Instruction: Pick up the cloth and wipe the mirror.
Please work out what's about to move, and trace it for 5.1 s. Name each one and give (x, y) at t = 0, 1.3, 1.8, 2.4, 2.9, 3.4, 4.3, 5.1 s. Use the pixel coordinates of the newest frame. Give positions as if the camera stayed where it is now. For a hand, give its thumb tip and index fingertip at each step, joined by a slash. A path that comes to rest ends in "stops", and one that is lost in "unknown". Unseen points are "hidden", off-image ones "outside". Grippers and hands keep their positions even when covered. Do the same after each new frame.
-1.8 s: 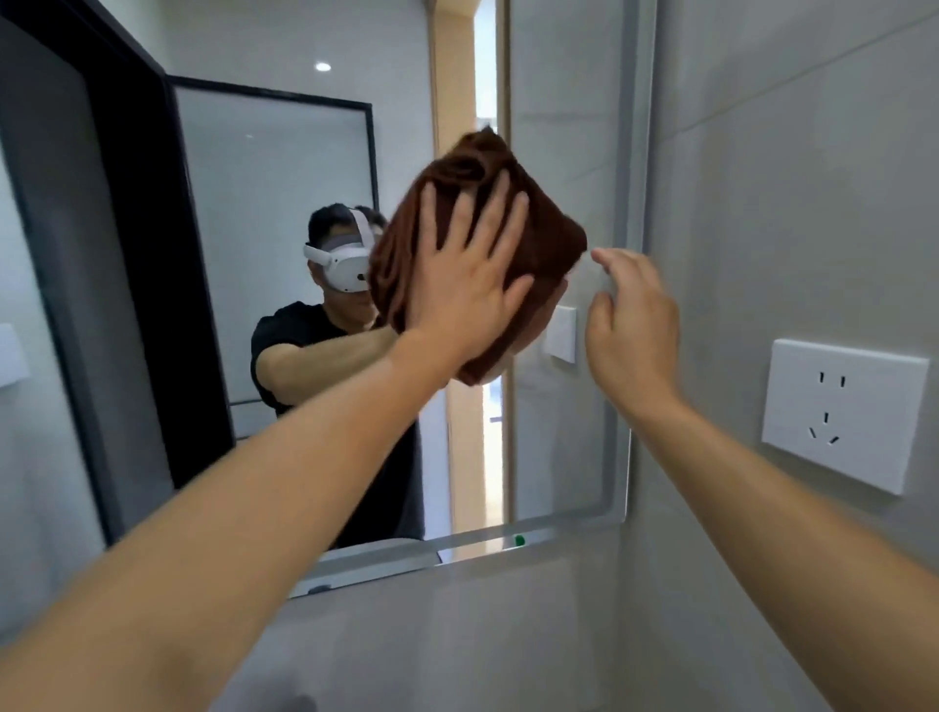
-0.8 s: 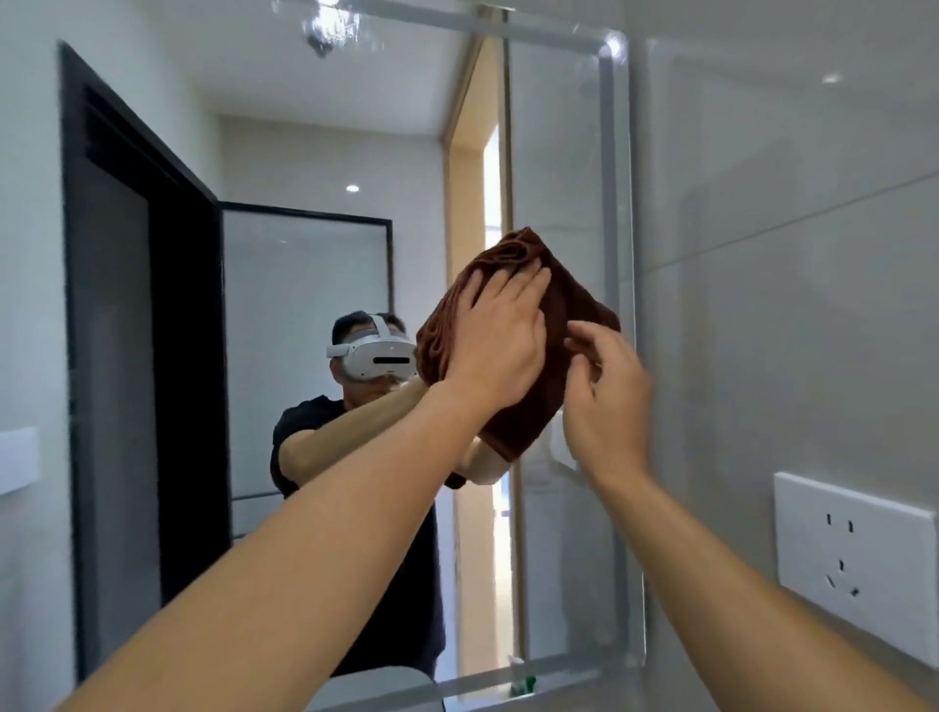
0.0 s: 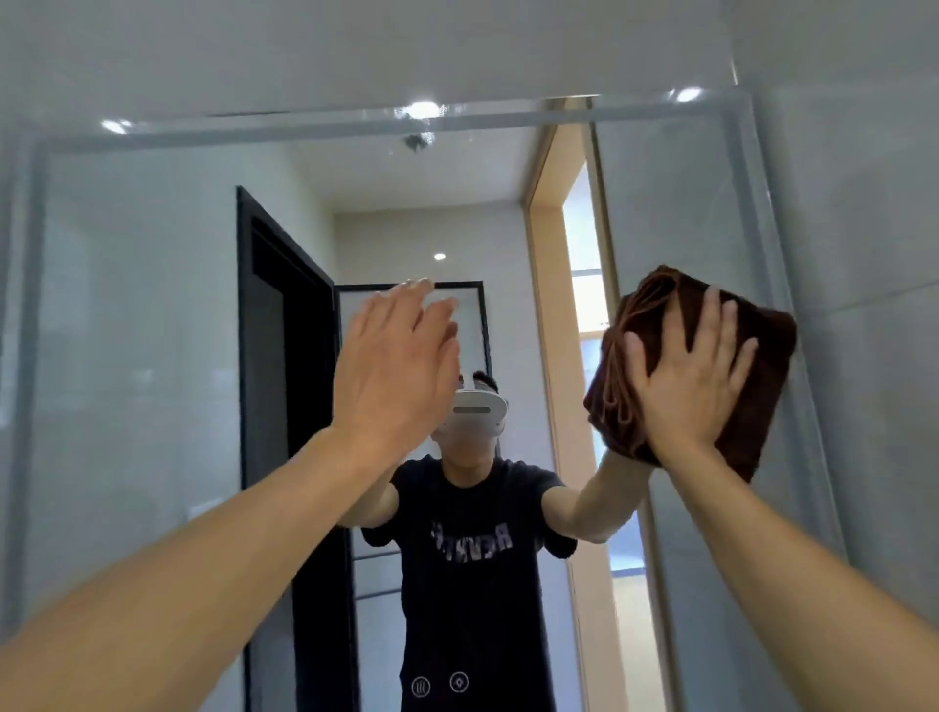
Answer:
brown cloth: (693, 370) (725, 257) (397, 224) (419, 187) (713, 170) (486, 160) (102, 204) (373, 213)
left hand: (446, 340)/(441, 306) (510, 262)/(497, 221) (163, 255)/(160, 207) (292, 207)/(280, 159) (420, 213)/(414, 175) (238, 216)/(234, 172) outside (172, 258)/(148, 218)
right hand: (634, 337)/(676, 305) (672, 233)/(699, 186) (320, 218)/(332, 156) (349, 178)/(354, 119) (664, 135)/(699, 103) (419, 139)/(446, 89) outside (294, 208)/(303, 145)

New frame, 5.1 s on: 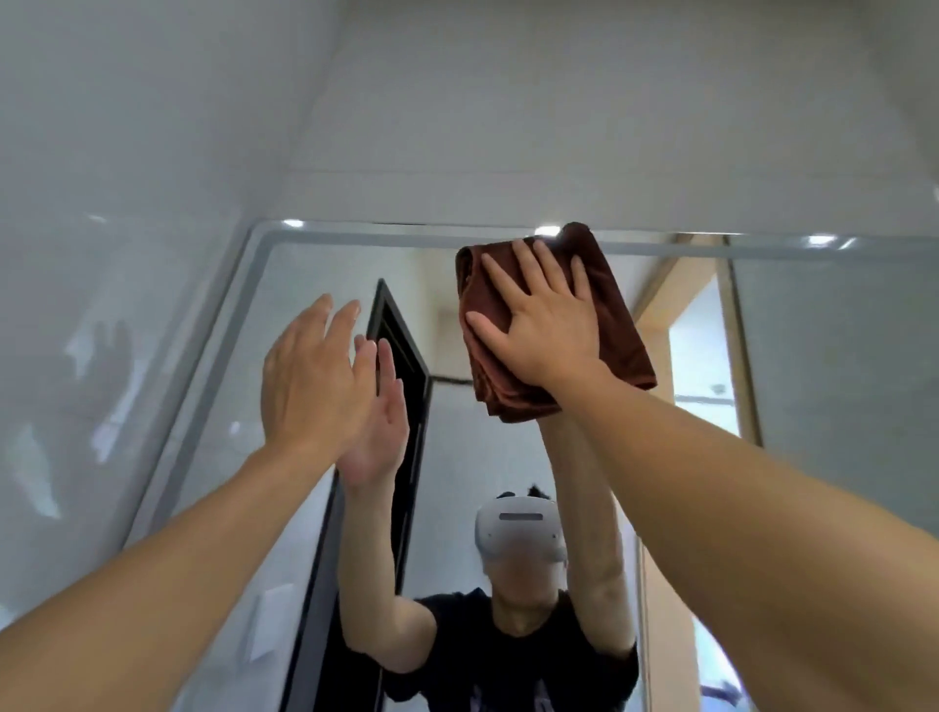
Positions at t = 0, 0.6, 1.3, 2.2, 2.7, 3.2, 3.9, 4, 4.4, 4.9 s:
brown cloth: (547, 323) outside (579, 415) (300, 464) (647, 522) outside (506, 683) (377, 702) outside outside
left hand: (360, 343)/(347, 304) (744, 363)/(717, 309) (309, 457)/(303, 416) (182, 472)/(188, 422) (474, 529)/(470, 477) (713, 601)/(691, 542) (223, 612)/(234, 535) (164, 619)/(174, 533) (11, 642)/(50, 556) outside/(125, 663)
right hand: (476, 310)/(490, 255) (901, 344)/(926, 297) (499, 397)/(530, 334) (215, 462)/(250, 394) (566, 503)/(591, 423) outside (424, 644)/(476, 558) (298, 671)/(352, 574) (44, 707)/(110, 609) outside

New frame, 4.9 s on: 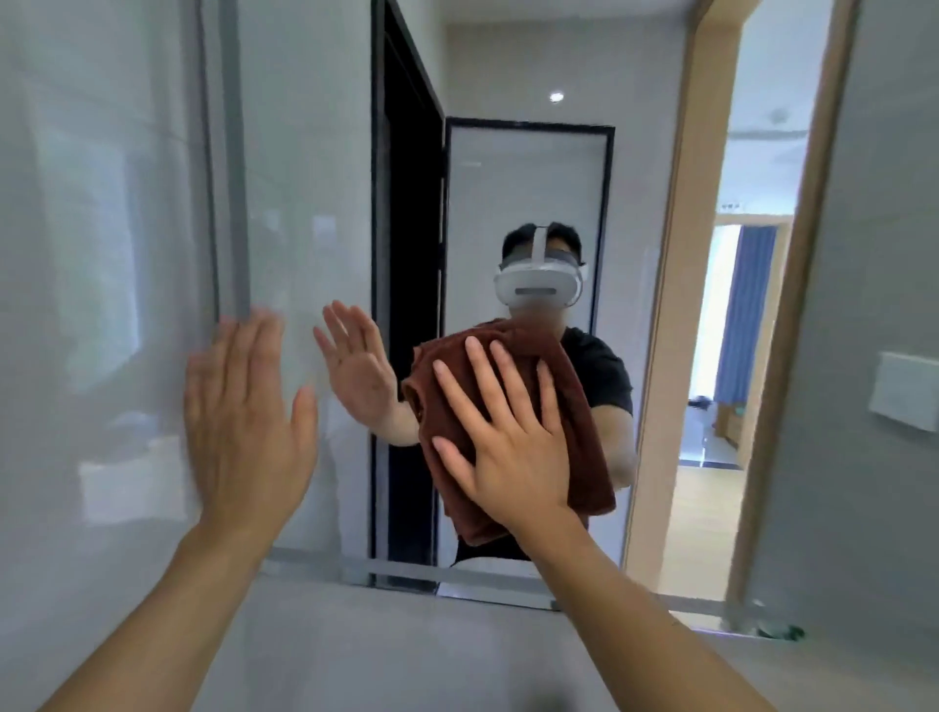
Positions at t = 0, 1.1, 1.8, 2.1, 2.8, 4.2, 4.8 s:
brown cloth: (506, 429) outside (356, 503) (298, 500) (457, 544) outside (910, 389)
left hand: (298, 385)/(265, 320) (652, 442)/(645, 381) (217, 396)/(201, 331) (190, 390)/(178, 323) (377, 415)/(373, 351) outside (897, 356)/(857, 276)
right hand: (445, 430)/(451, 361) (897, 514)/outside (298, 508)/(296, 448) (229, 502)/(234, 444) (402, 555)/(401, 495) outside (825, 361)/(872, 297)

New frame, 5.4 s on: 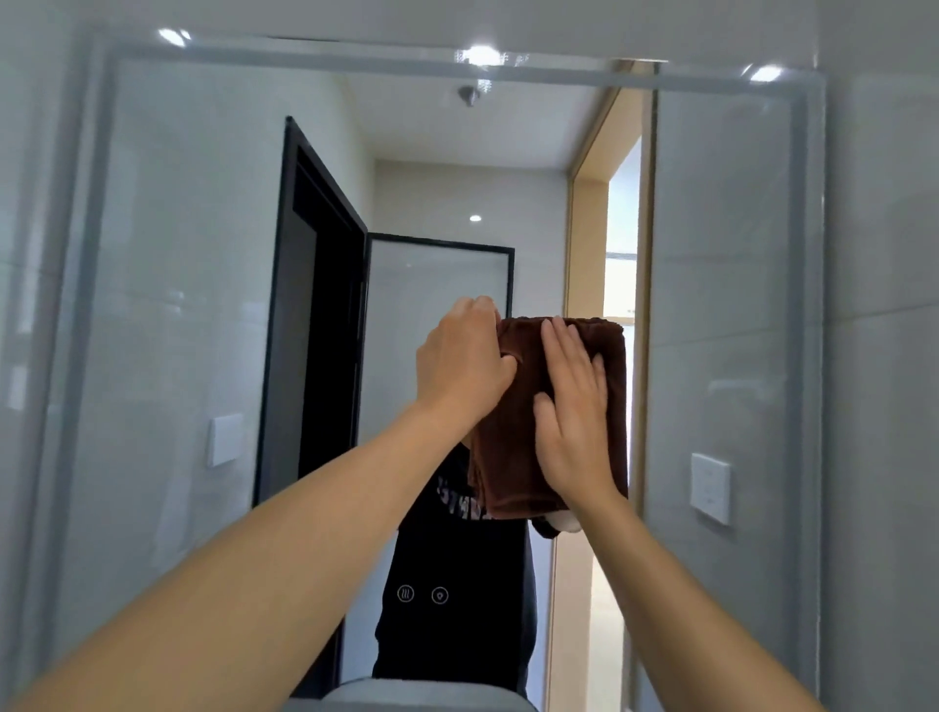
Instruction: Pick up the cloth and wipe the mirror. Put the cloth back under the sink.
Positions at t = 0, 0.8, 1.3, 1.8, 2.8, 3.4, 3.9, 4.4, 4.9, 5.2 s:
brown cloth: (549, 417) (512, 456) (325, 609) outside hidden hidden hidden hidden hidden hidden
left hand: (503, 349)/(499, 331) (430, 358)/(454, 341) (278, 458)/(272, 443) (9, 666)/(18, 641) unknown
right hand: (546, 399)/(549, 324) (504, 398)/(547, 365) (386, 476)/(414, 477) (161, 684)/(257, 639) unknown

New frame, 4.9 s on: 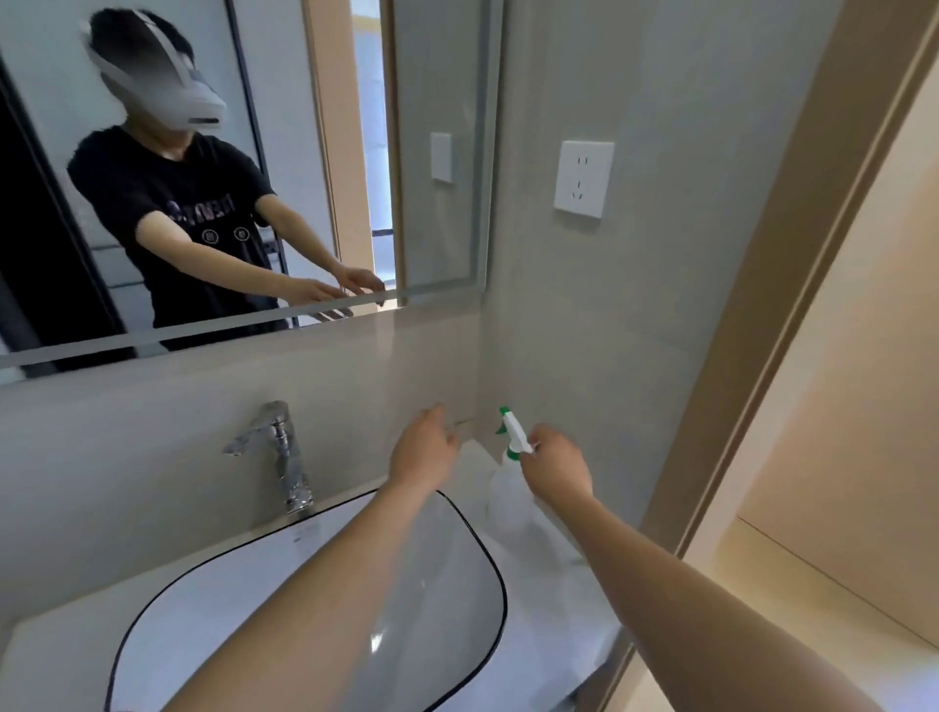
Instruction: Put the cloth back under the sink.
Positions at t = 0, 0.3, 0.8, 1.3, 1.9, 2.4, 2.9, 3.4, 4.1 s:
white spray bottle with green trigger: (511, 482) (511, 482) (505, 480) (457, 365) (62, 161) (33, 169) (143, 166) (163, 182) (161, 139)
left hand: (452, 434)/(444, 414) (481, 438)/(468, 422) (462, 458)/(459, 447) (399, 341)/(401, 331) outside outside outside outside (32, 99)/(71, 115)
right hand: (533, 455)/(531, 446) (541, 468)/(550, 466) (495, 463)/(515, 459) (445, 340)/(463, 328) (10, 61)/(6, 40) outside (107, 70)/(70, 35) (129, 79)/(102, 53) (119, 23)/(129, 13)

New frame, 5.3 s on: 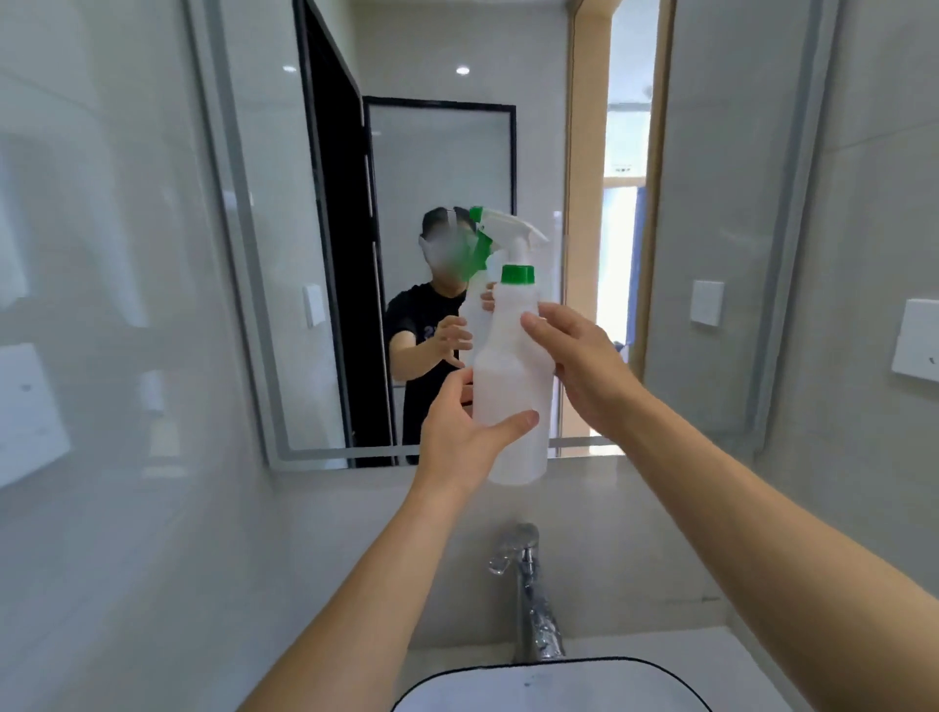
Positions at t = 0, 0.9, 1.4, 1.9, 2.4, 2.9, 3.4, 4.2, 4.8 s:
white spray bottle with green trigger: (514, 360) (342, 633) hidden outside outside outside outside outside outside
left hand: (535, 413)/(491, 372) outside unknown
right hand: (520, 316)/(511, 313) (421, 660)/(355, 664) unknown

